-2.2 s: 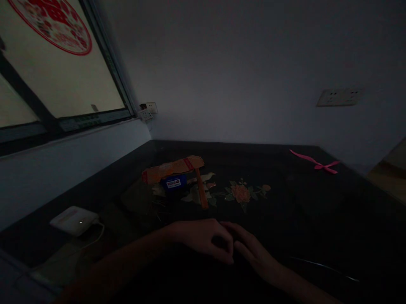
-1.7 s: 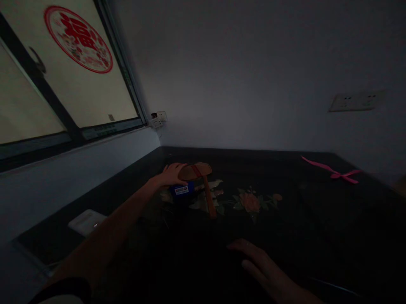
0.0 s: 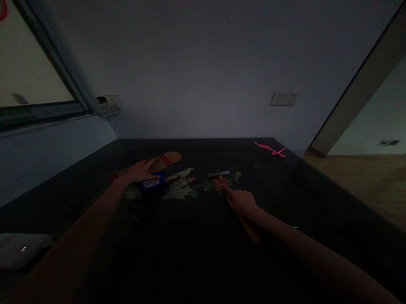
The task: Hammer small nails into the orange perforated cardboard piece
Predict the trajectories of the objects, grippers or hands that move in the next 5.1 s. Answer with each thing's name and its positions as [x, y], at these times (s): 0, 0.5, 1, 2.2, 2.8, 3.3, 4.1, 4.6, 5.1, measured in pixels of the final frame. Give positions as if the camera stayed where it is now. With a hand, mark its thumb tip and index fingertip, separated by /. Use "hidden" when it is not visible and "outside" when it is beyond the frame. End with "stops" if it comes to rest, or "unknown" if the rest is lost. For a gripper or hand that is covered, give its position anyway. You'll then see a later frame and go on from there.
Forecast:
wooden-handled hammer: [236, 204] [272, 227] [279, 236] stops
orange perforated cardboard piece: [147, 167] [176, 172] [216, 193] stops
blue box with white label: [152, 182] [177, 189] hidden [212, 215] stops
left hand: [159, 176]/[156, 158] [185, 186]/[184, 163] [224, 218]/[222, 182] [167, 246]/[181, 224] [200, 267]/[220, 248] [195, 246]/[205, 237] [178, 234]/[178, 235] [175, 234]/[179, 235] [177, 233]/[185, 233]
right hand: [227, 199]/[227, 192] [259, 216]/[254, 201] [269, 226]/[263, 208] [270, 225]/[266, 222] [271, 224]/[266, 220] stops

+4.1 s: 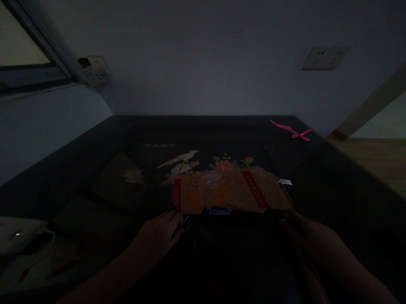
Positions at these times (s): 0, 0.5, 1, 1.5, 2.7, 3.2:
left hand: [179, 227]/[179, 228] [176, 227]/[181, 228] [177, 228]/[187, 228] [189, 255]/[189, 255] [192, 262]/[192, 263] [197, 256]/[201, 256]
right hand: [286, 222]/[280, 216] [287, 223]/[281, 217] [286, 222]/[279, 214] [285, 222]/[279, 212] [285, 231]/[278, 208] [286, 231]/[278, 210]

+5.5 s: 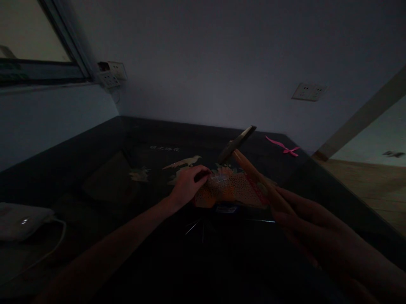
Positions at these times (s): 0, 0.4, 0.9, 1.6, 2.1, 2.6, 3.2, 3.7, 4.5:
wooden-handled hammer: [266, 187] [257, 190] [255, 191] [253, 192] [255, 191] [257, 188] [255, 194] [258, 191] [255, 195]
right hand: [270, 211]/[259, 184] [261, 211]/[249, 181] [263, 211]/[252, 185] [260, 213]/[247, 186] [262, 211]/[248, 188] [264, 212]/[252, 187] [263, 217]/[250, 194] [266, 215]/[253, 190] [263, 218]/[252, 194]

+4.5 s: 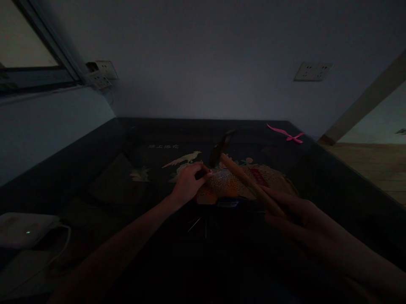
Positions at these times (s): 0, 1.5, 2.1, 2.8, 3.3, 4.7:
wooden-handled hammer: [256, 189] [291, 196] [289, 201] [282, 201] [277, 199] [266, 188]
small metal nail: [195, 223] [195, 223] [194, 218] [218, 164] [217, 172] [214, 174]
left hand: [211, 174]/[210, 175] [183, 212]/[185, 213] [190, 214]/[192, 218] [214, 165]/[215, 166] [215, 172]/[216, 171] [213, 174]/[213, 173]
right hand: [264, 214]/[253, 188] [291, 218]/[282, 198] [290, 223]/[277, 202] [286, 220]/[273, 200] [281, 221]/[269, 202] [270, 213]/[256, 184]

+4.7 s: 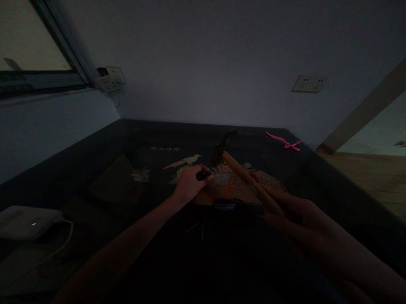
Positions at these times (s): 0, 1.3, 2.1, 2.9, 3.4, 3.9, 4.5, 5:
wooden-handled hammer: [258, 190] [253, 193] [255, 197] [256, 198] [250, 205] [250, 204] [255, 197] [256, 195]
right hand: [261, 211]/[250, 186] [257, 213]/[246, 189] [257, 215]/[250, 193] [259, 214]/[250, 194] [252, 220]/[243, 199] [252, 220]/[242, 199] [258, 215]/[249, 195] [261, 217]/[250, 195]

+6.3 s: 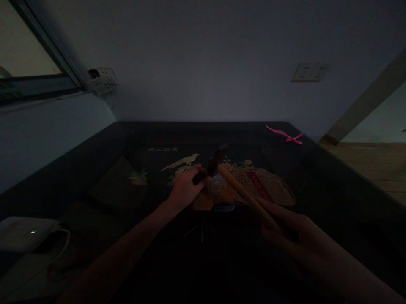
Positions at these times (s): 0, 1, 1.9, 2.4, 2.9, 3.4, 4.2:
right hand: [261, 225]/[249, 201] [260, 222]/[248, 198] [259, 219]/[250, 198] [254, 225]/[242, 201] [253, 222]/[241, 199] [252, 224]/[241, 201] [253, 226]/[241, 203]

